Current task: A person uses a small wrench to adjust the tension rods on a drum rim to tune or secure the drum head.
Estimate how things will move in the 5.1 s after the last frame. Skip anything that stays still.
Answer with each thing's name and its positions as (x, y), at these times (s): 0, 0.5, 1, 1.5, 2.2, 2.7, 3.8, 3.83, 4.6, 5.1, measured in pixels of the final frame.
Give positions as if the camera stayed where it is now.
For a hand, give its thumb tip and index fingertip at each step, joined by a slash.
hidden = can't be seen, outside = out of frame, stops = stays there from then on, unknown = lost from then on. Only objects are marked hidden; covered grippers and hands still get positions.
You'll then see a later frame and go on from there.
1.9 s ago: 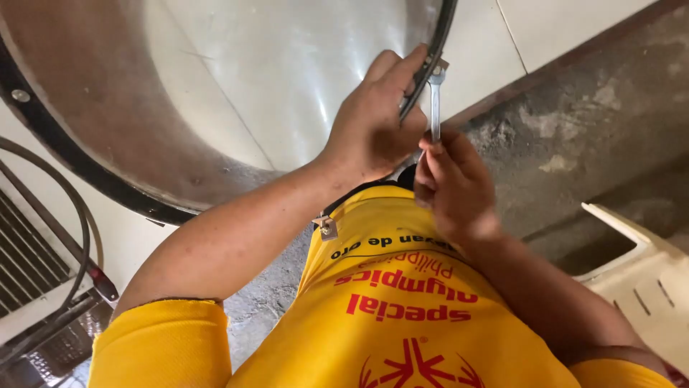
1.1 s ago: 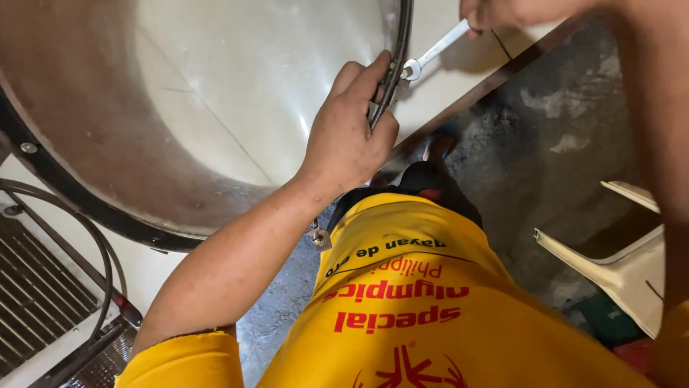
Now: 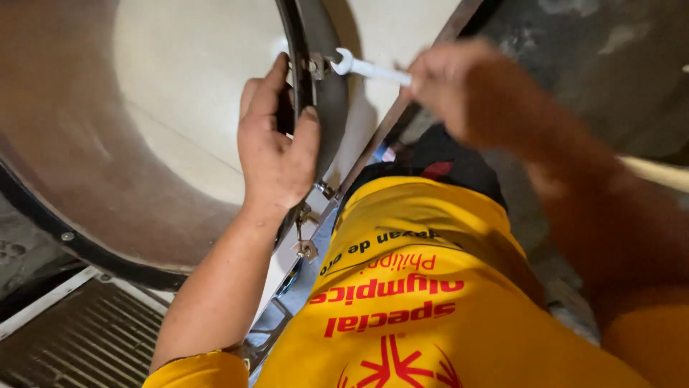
small silver wrench: (374, 71) (348, 58) (331, 101) (376, 63) (352, 37) (360, 62) (364, 39) (362, 38) (367, 24) (365, 45)
left hand: (309, 110)/(282, 57) (306, 114)/(280, 60) (305, 111)/(286, 55) (298, 123)/(287, 55) (283, 132)/(278, 61) (284, 132)/(281, 58) (286, 134)/(280, 63) (285, 135)/(280, 64) (283, 136)/(283, 61) (301, 121)/(282, 62)
right hand: (410, 86)/(417, 103) (378, 54)/(384, 71) (344, 133)/(344, 145) (409, 70)/(404, 84) (377, 18)/(386, 36) (389, 71)/(386, 90) (387, 35)/(388, 48) (386, 34)/(389, 48) (388, 2)/(389, 24) (387, 44)/(393, 60)

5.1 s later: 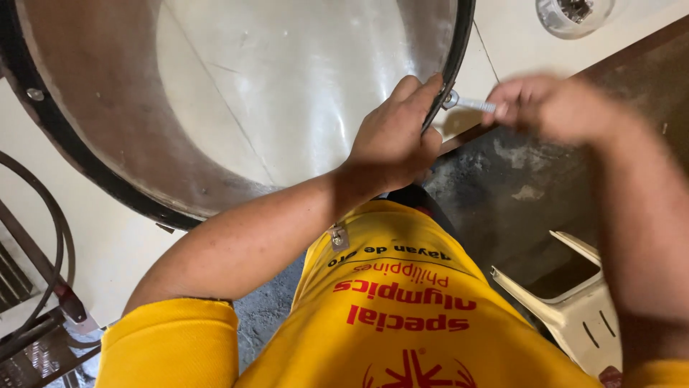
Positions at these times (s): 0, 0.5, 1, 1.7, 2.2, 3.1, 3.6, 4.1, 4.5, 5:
small silver wrench: (476, 105) (472, 141) (455, 130) (452, 129) (465, 75) (451, 125) (455, 124) (445, 124) (458, 111) (481, 61)
left hand: (438, 130)/(442, 79) (430, 128)/(450, 81) (429, 130)/(447, 78) (430, 129)/(441, 75) (423, 128)/(446, 74) (424, 132)/(454, 89) (422, 125)/(451, 85) (418, 123)/(444, 72) (424, 118)/(445, 71) (429, 117)/(456, 77)
right hand: (496, 114)/(488, 126) (480, 166)/(472, 170) (465, 155)/(454, 164) (456, 152)/(451, 145) (488, 53)/(471, 59) (468, 152)/(462, 130) (466, 155)/(462, 130) (445, 157)/(451, 123) (466, 141)/(462, 111) (499, 61)/(455, 65)

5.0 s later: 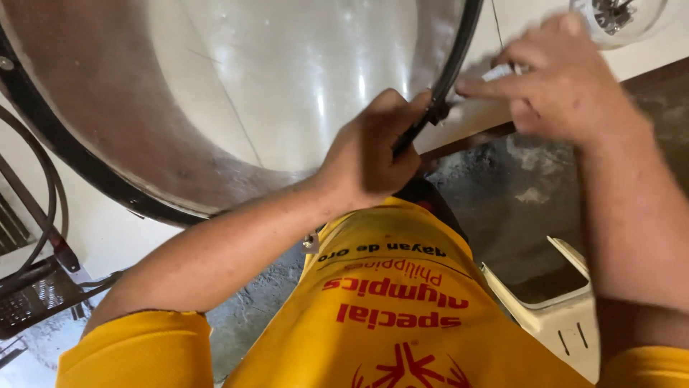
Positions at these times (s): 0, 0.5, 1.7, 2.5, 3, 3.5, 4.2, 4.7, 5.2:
small silver wrench: (482, 80) (472, 107) (446, 141) (489, 79) (456, 140) (441, 138) (462, 88) (476, 128) (443, 139)
left hand: (409, 143)/(443, 106) (396, 154)/(443, 107) (405, 148)/(432, 91) (402, 154)/(440, 102) (405, 151)/(443, 104) (402, 150)/(434, 93) (402, 150)/(450, 98) (399, 153)/(448, 106) (404, 148)/(431, 91)
right hand: (504, 81)/(453, 82) (527, 114)/(477, 101) (457, 167)/(453, 150) (547, 74)/(506, 62) (476, 157)/(472, 147) (446, 176)/(445, 150) (524, 74)/(472, 70) (511, 138)/(495, 138) (451, 179)/(450, 152)

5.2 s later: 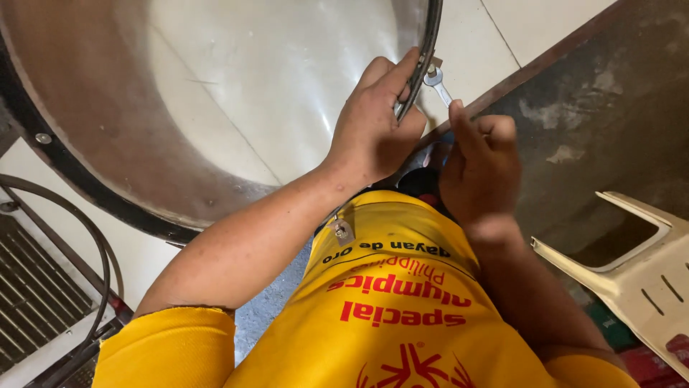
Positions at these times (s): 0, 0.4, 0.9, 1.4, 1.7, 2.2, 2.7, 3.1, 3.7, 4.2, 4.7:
small silver wrench: (445, 97) (440, 99) (452, 87) (481, 90) (451, 95) (455, 88) (466, 86) (475, 84) (439, 87) (466, 58) (504, 11)
left hand: (407, 113)/(418, 52) (407, 114)/(422, 50) (409, 107)/(438, 46) (408, 108)/(442, 51) (414, 105)/(435, 44) (420, 104)/(430, 41) (408, 110)/(431, 43) (407, 109)/(434, 43) (408, 105)/(427, 41) (411, 103)/(434, 32) (405, 110)/(424, 39)
right hand: (465, 135)/(455, 106) (443, 145)/(449, 108) (484, 121)/(462, 94) (496, 112)/(484, 100) (462, 120)/(446, 116) (465, 106)/(454, 104) unknown

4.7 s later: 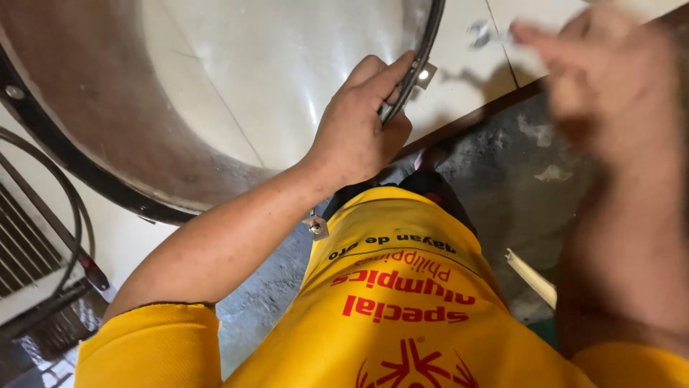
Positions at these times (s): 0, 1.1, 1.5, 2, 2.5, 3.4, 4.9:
small silver wrench: (506, 36) (428, 96) (449, 92) (449, 95) (449, 99) (443, 90) (446, 85)
left hand: (391, 123)/(419, 56) (409, 109)/(424, 60) (397, 112)/(429, 48) (397, 117)/(416, 48) (394, 113)/(414, 47) (394, 115)/(419, 58) (409, 110)/(412, 42)
right hand: (541, 52)/(530, 52) (427, 142)/(430, 107) (478, 110)/(451, 95) unknown

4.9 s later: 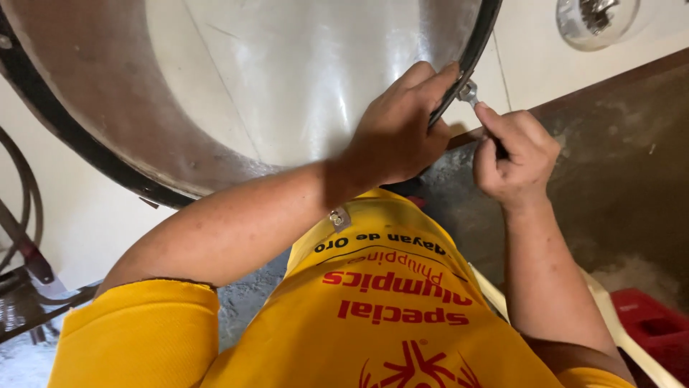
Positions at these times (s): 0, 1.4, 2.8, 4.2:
small silver wrench: (478, 108) (490, 108) (477, 118) (497, 103)
left hand: (447, 126)/(458, 63) (310, 230)/(297, 203) (314, 214)/(310, 207) (311, 196)/(293, 224)
right hand: (497, 130)/(480, 108) (510, 138)/(502, 115) (481, 147)/(486, 120) (508, 125)/(513, 105)

